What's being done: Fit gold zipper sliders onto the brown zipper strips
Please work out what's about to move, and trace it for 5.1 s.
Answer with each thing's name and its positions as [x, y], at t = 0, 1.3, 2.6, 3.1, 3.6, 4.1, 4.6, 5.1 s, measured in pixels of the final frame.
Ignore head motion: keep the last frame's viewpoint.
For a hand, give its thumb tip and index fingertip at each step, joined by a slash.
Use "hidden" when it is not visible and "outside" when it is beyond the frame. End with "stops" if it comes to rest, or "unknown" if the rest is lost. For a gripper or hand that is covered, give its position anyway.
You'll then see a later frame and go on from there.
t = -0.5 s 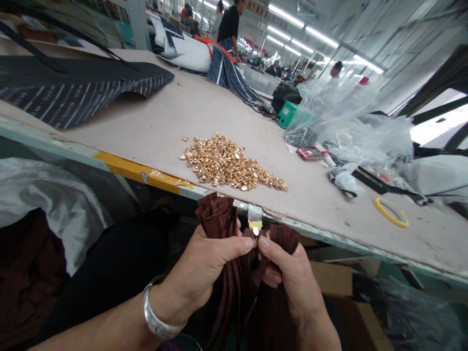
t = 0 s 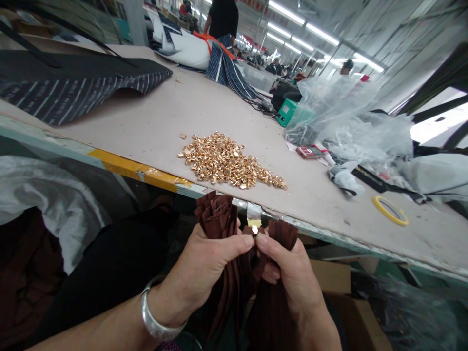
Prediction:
thick bundle of brown zipper strips: [220, 253] [220, 251] [213, 247] [213, 258] [215, 263] [221, 261] [221, 257] [217, 256]
thin bundle of brown zipper strips: [278, 267] [276, 249] [287, 228] [278, 265] [276, 262] [276, 264] [276, 267] [275, 269]
gold zipper slider: hidden hidden hidden [256, 241] [256, 232] [256, 233] [255, 231] [254, 229]
left hand: [256, 239]/[247, 235] [255, 242]/[250, 234] [245, 248]/[238, 244] [245, 254]/[235, 252] [249, 263]/[239, 256] [254, 247]/[248, 245] [255, 240]/[247, 243] [251, 241]/[242, 245]
right hand: [257, 235]/[261, 247] [251, 208]/[252, 226] [264, 198]/[268, 195] [255, 229]/[260, 217] [259, 222]/[261, 214] [261, 221]/[254, 224] [259, 236]/[251, 227] [255, 239]/[250, 227]

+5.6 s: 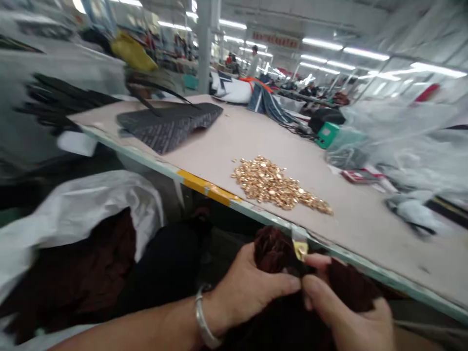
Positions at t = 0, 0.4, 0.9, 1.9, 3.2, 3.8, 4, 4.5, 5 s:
thick bundle of brown zipper strips: [272, 273] [277, 284] [272, 276] [275, 271] [280, 259] stops
thin bundle of brown zipper strips: [338, 303] [343, 306] [338, 317] [339, 308] [333, 289] [331, 291] [333, 293] [333, 295] [339, 290]
left hand: [324, 292]/[313, 273] [320, 291]/[319, 270] [305, 266]/[295, 259] [304, 261]/[301, 259] [317, 260]/[314, 267] [311, 254]/[307, 252] [310, 255]/[302, 244] [311, 259]/[305, 249] [314, 252]/[311, 244]

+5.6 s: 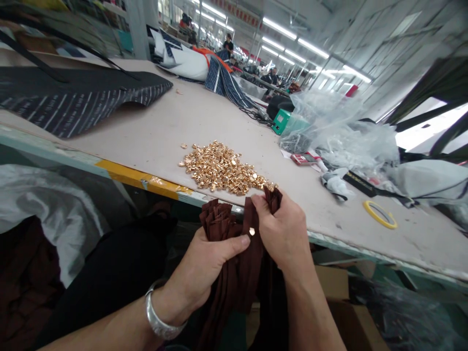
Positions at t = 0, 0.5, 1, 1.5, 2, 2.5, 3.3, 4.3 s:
thick bundle of brown zipper strips: [222, 255] [231, 268] [215, 255] [213, 255] [211, 254] [211, 254] [213, 262] [217, 267]
thin bundle of brown zipper strips: [273, 242] [282, 261] [287, 224] [299, 232] [294, 235] [296, 231] [271, 273] [266, 267]
gold zipper slider: hidden hidden hidden hidden hidden hidden [240, 248] [244, 233]
left hand: [254, 237]/[251, 217] [259, 279]/[259, 264] [245, 259]/[235, 258] [242, 256]/[232, 254] [240, 254]/[231, 252] [240, 253]/[228, 254] [242, 262]/[233, 263] [247, 263]/[238, 261]
right hand: [257, 197]/[259, 206] [255, 246]/[267, 253] [268, 191]/[271, 198] [274, 203]/[275, 207] [269, 202]/[266, 205] [277, 194]/[280, 201] [249, 245]/[248, 243] [245, 231]/[246, 233]

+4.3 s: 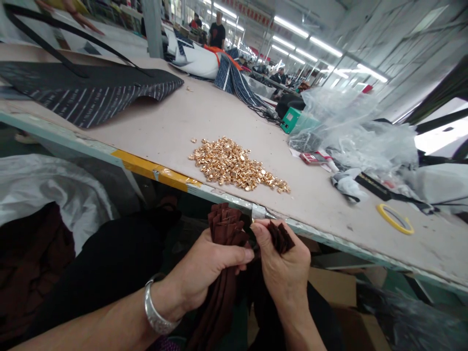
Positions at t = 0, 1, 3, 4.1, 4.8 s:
thick bundle of brown zipper strips: [224, 257] [233, 258] [226, 253] [236, 243] [236, 240]
thin bundle of brown zipper strips: [274, 261] [283, 281] hidden [279, 264] [279, 260]
left hand: [255, 255]/[245, 253] [266, 271]/[264, 250] [262, 247]/[254, 232] [265, 235]/[263, 236] [264, 229]/[258, 236]
right hand: [254, 224]/[254, 227] [254, 253]/[257, 257] unknown

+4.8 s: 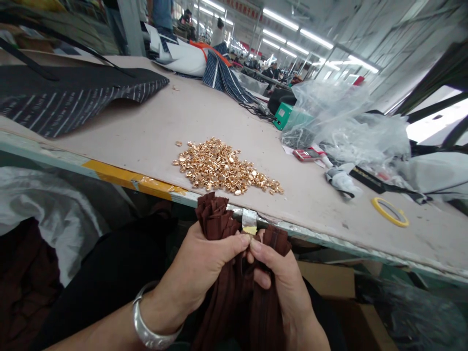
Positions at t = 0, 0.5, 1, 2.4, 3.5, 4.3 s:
thick bundle of brown zipper strips: [223, 253] [220, 258] [217, 261] [212, 264] [218, 270] [212, 276]
thin bundle of brown zipper strips: [270, 273] [276, 269] [277, 247] [289, 278] [272, 290] [283, 324]
left hand: [253, 239]/[247, 247] [254, 236]/[245, 237] [254, 241]/[249, 222] [244, 259]/[234, 259] [250, 301]/[253, 269] [244, 257]/[233, 261]
right hand: [252, 241]/[253, 258] [254, 233]/[256, 254] [255, 198]/[259, 208] [263, 245]/[264, 248] [233, 280]/[234, 273] [250, 285]/[244, 289]

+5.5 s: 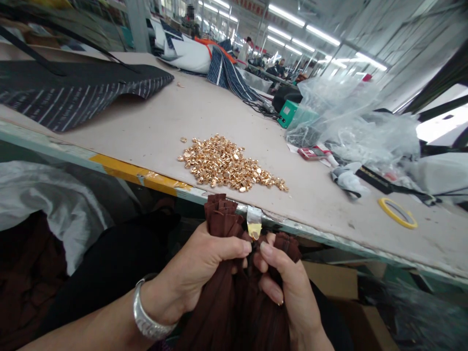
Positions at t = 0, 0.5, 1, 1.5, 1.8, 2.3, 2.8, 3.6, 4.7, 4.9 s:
thick bundle of brown zipper strips: [222, 255] [224, 256] [226, 252] [223, 253] [224, 251] [229, 258] [234, 267] [217, 251] [210, 264] [211, 263]
thin bundle of brown zipper strips: [279, 278] [278, 277] [277, 273] [280, 268] [279, 263] [279, 254] [284, 265] [304, 226] [278, 271] [278, 267]
gold zipper slider: [255, 234] [255, 234] [255, 234] [255, 234] [252, 230] [265, 254] [285, 290] hidden hidden hidden
left hand: [254, 250]/[249, 253] [254, 250]/[250, 254] [257, 246]/[255, 249] [256, 235]/[250, 238] [258, 228]/[254, 221] [258, 245]/[255, 222] [263, 282]/[265, 259] [251, 252]/[236, 255] [242, 258]/[231, 256] [243, 258]/[233, 255]
right hand: [262, 242]/[265, 265] [260, 242]/[262, 264] [258, 236]/[257, 256] [264, 231]/[262, 251] [259, 222]/[262, 242] [254, 209]/[260, 226] [260, 235]/[264, 248] [281, 189]/[282, 199] [253, 241]/[259, 230] [254, 234]/[259, 224]

